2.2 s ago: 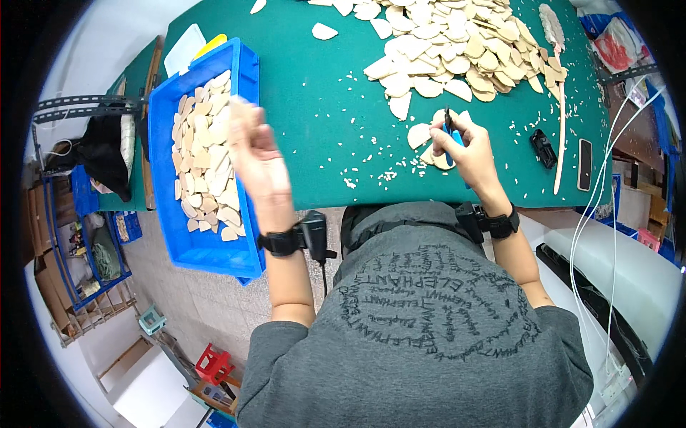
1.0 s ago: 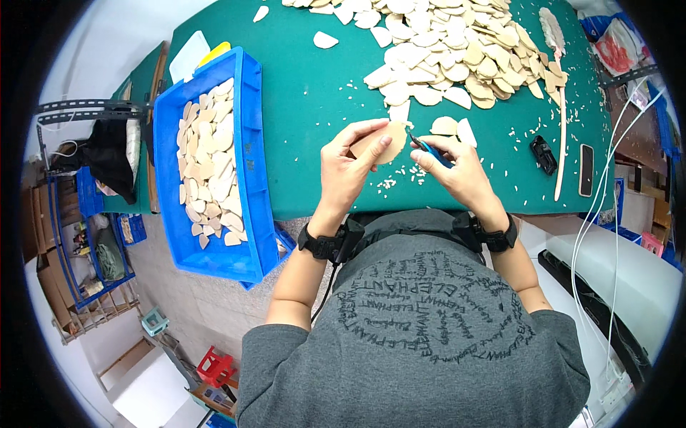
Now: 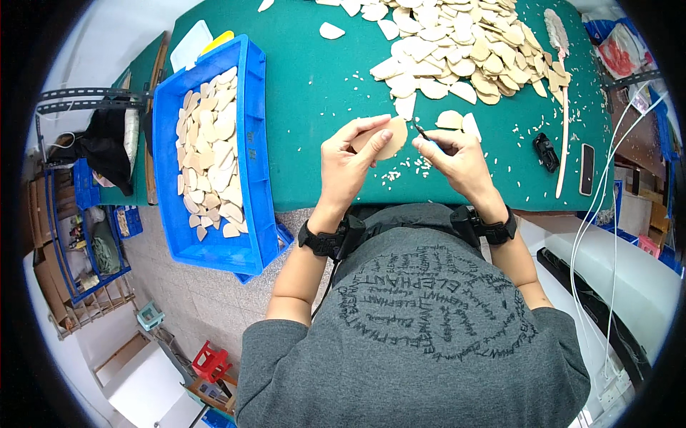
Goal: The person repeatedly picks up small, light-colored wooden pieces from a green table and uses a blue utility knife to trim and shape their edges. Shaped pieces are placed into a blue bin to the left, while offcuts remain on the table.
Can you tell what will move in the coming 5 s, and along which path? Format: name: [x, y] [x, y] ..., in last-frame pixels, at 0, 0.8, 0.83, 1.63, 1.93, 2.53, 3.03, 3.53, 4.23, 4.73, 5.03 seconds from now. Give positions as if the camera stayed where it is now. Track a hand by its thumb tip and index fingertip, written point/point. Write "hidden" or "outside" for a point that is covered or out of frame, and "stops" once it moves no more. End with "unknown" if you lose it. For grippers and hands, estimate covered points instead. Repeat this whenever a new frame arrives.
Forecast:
blue-handled cutter: [427, 137] [507, 152] [505, 152] [438, 130] [437, 127] [443, 121] [502, 141] [474, 132] [434, 128] [429, 130] [434, 124]
half-round wooden piece: hidden [447, 151] [443, 146] [399, 119] [398, 118] [356, 110] hidden hidden hidden hidden hidden
half-round wooden piece: [434, 157] [434, 157] [434, 157] [434, 157] [434, 157] [434, 157] [440, 151] [432, 125] [395, 126] [389, 127] [370, 125]
left hand: [387, 133]/[386, 120] [447, 160]/[444, 141] [446, 155]/[441, 138] [394, 114]/[380, 110] [395, 115]/[380, 111] [340, 107]/[337, 105] [442, 155]/[429, 138] [419, 127]/[418, 124] [401, 134]/[399, 112] [397, 135]/[395, 115] [376, 130]/[374, 112]
right hand: [418, 143]/[419, 143] [501, 143]/[491, 144] [500, 143]/[490, 145] [424, 137]/[426, 128] [423, 133]/[426, 121] [431, 127]/[430, 127] [497, 132]/[487, 133] [466, 137]/[462, 135] [423, 136]/[424, 128] [420, 137]/[422, 137] [422, 130]/[421, 131]

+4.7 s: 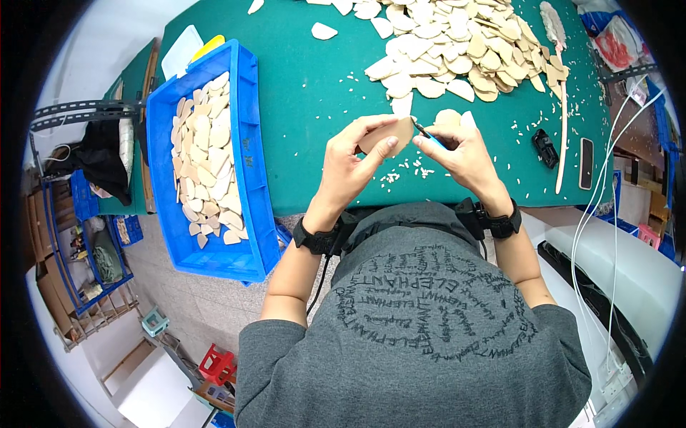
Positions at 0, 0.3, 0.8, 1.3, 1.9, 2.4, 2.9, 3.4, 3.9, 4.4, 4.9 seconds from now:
blue-handled cutter: [427, 134] [432, 128] [424, 127] [473, 169] [468, 140] [444, 130] [437, 125] [433, 123] [433, 120] [462, 125] [534, 161]
half-round wooden piece: [386, 136] [367, 135] [347, 148] hidden hidden hidden hidden hidden hidden hidden hidden
half-round wooden piece: [448, 118] [448, 118] [448, 118] [448, 118] [429, 112] [396, 105] [395, 107] [390, 110] [382, 112] hidden hidden
left hand: [394, 142]/[391, 121] [373, 138]/[370, 119] [347, 150]/[345, 132] [428, 119]/[421, 100] [429, 114]/[422, 100] [397, 111]/[389, 93] [397, 112]/[387, 92] [394, 114]/[385, 94] [382, 115]/[377, 99] [226, 136]/[232, 109] [469, 135]/[462, 109]
right hand: [418, 143]/[420, 141] [419, 135]/[419, 135] [406, 136]/[406, 136] [465, 175]/[462, 166] [453, 141]/[457, 136] [426, 131]/[429, 124] [418, 125]/[422, 123] [418, 125]/[422, 125] [413, 121]/[417, 127] [443, 124]/[444, 125] [522, 151]/[520, 152]

